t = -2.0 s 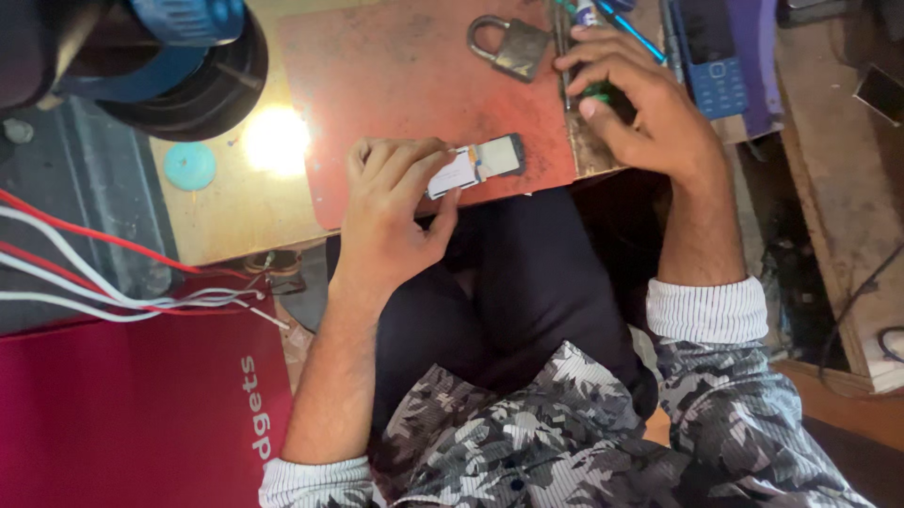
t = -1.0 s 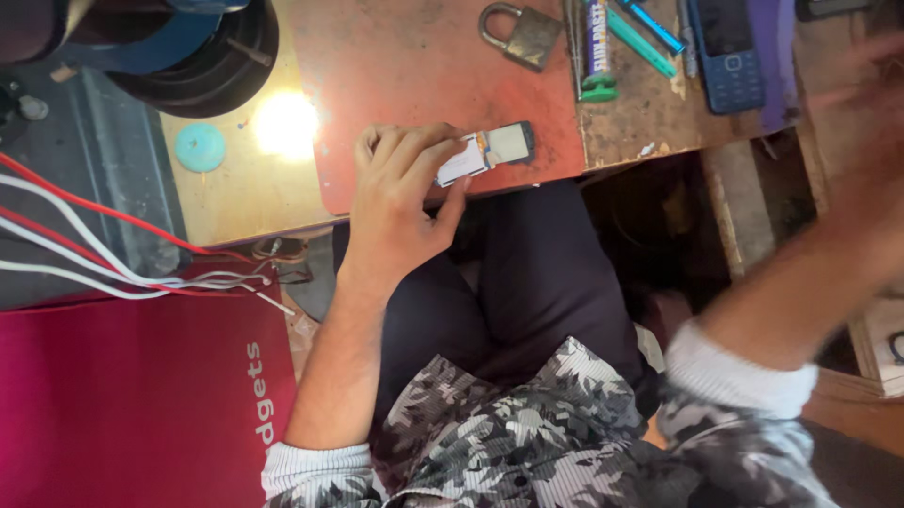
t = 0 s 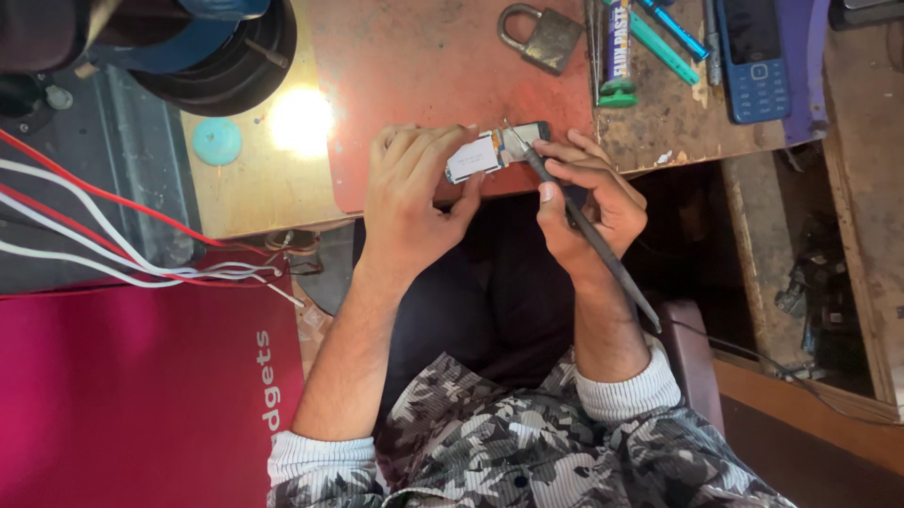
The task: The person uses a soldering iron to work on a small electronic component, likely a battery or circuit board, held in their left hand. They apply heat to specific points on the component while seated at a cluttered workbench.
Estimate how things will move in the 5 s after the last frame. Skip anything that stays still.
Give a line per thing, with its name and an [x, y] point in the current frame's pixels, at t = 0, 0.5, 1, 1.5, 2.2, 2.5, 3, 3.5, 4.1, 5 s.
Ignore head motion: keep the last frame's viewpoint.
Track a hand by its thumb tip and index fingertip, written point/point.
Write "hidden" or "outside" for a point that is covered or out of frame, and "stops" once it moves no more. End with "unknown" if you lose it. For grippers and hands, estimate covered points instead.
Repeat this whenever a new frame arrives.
black soldering iron: [579, 220] [581, 224] [583, 231] [581, 230] [582, 231] [581, 231] [579, 236] [572, 239] stops
left hand: [474, 175]/[468, 129] [475, 177]/[470, 125] [474, 177]/[470, 127] [475, 176]/[472, 129] [477, 178]/[475, 127] [477, 180]/[476, 129] [474, 183]/[474, 137] [475, 183]/[475, 139] stops
right hand: [544, 180]/[550, 164] [545, 182]/[548, 175] [543, 183]/[547, 178] [540, 185]/[545, 177] [543, 187]/[549, 179] [545, 189]/[549, 184] [540, 193]/[547, 186] [536, 194]/[543, 188] [535, 198]/[541, 193] [525, 184]/[534, 180]

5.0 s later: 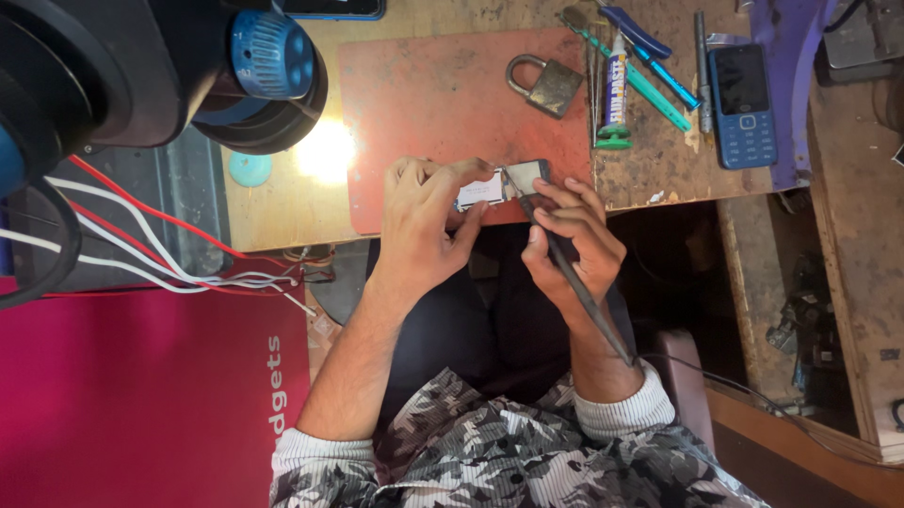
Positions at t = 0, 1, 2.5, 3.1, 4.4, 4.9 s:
black soldering iron: [565, 265] [563, 266] [564, 268] [549, 276] stops

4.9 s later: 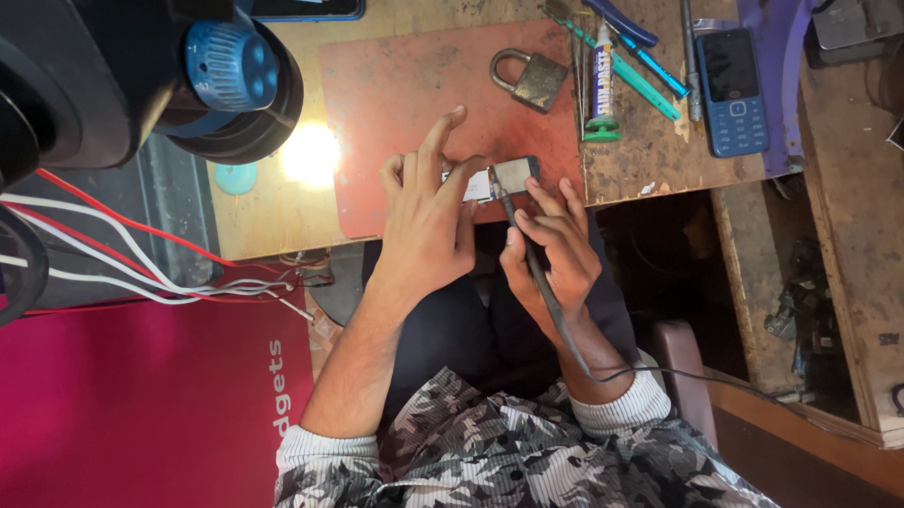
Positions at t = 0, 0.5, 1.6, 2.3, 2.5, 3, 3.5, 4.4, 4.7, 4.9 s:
black soldering iron: [538, 272] [536, 272] [534, 273] [546, 278] [596, 281] [756, 268] [757, 276] [558, 269] stops
right hand: [505, 213]/[511, 207] [505, 215]/[511, 207] [503, 213]/[509, 203] [519, 214]/[524, 208] [575, 206]/[586, 203] [776, 208]/[778, 213] [776, 215]/[776, 222] [521, 226]/[530, 212] stops

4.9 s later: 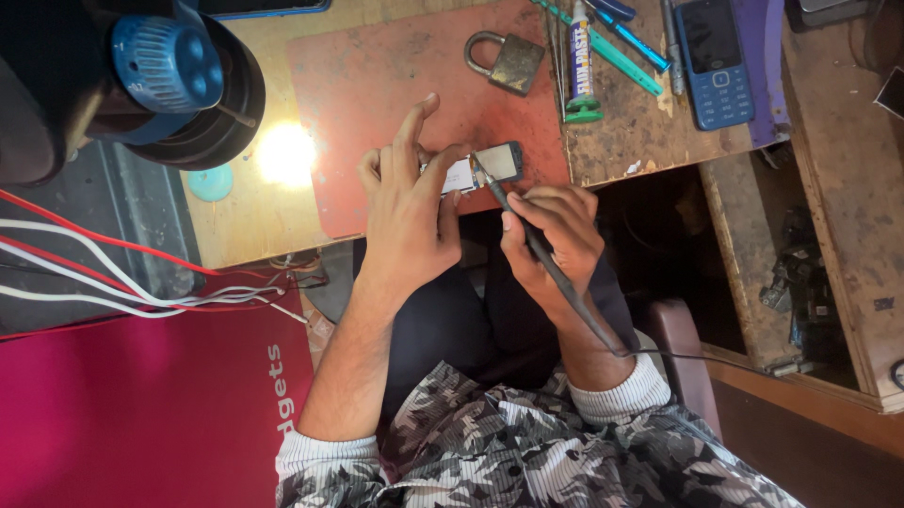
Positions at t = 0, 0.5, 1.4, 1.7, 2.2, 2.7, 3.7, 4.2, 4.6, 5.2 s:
black soldering iron: [545, 260] [535, 260] [530, 264] [529, 264] [529, 264] [527, 266] [531, 268] [534, 263] [547, 264] [562, 259]
small white-backed phone display: [452, 175] [453, 175] [454, 173] [455, 174] [456, 174] [457, 175] [435, 178] [386, 161] [392, 156] hidden
blue phone circuit board: [475, 168] [476, 168] [477, 166] [478, 166] [478, 165] [479, 167] [469, 162] [467, 166] [466, 163] [435, 128]
left hand: [449, 202]/[467, 149] [448, 204]/[467, 150] [451, 199]/[468, 147] [452, 199]/[470, 147] [451, 197]/[472, 147] [452, 199]/[473, 147] [443, 196]/[439, 152] [398, 160]/[379, 121] [442, 199]/[428, 159] [398, 153]/[401, 139]
right hand: [505, 215]/[515, 200] [498, 218]/[506, 201] [502, 222]/[509, 209] [498, 220]/[507, 203] [498, 221]/[506, 204] [488, 210]/[497, 196] [500, 224]/[509, 211] [502, 222]/[512, 209] [515, 218]/[528, 207] [532, 219]/[546, 203]

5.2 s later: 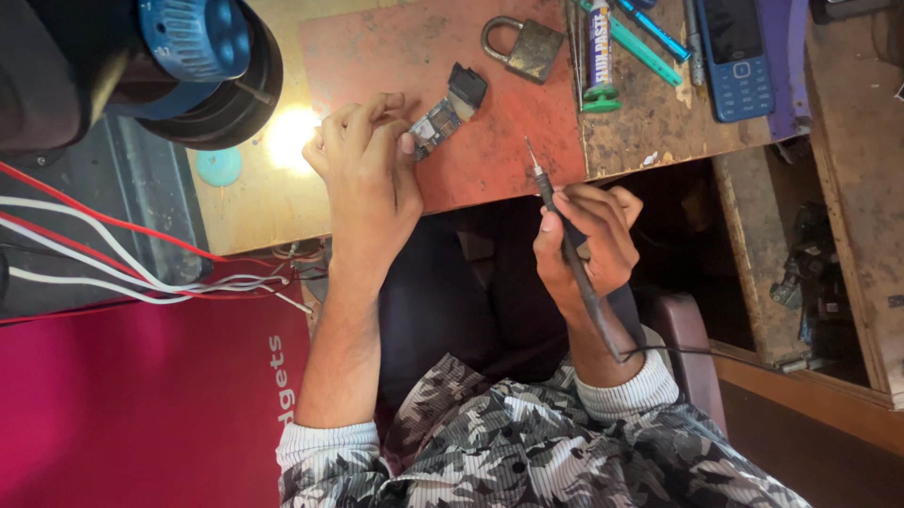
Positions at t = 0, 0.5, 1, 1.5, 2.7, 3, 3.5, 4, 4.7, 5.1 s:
black soldering iron: [571, 251] [626, 211] [600, 198] [596, 224] [566, 251] [562, 249] [560, 251] [556, 249] stops
blue phone circuit board: [444, 116] [441, 115] [451, 115] [468, 148] [473, 159] stops
left hand: [406, 141]/[410, 127] [398, 175]/[408, 127] [439, 161]/[421, 132] [448, 192]/[442, 135] [457, 187]/[443, 144] stops
right hand: [541, 210]/[556, 195] [599, 144]/[613, 128] [572, 145]/[577, 130] [555, 176]/[561, 164] [519, 209]/[528, 197] [516, 207]/[526, 197] stops

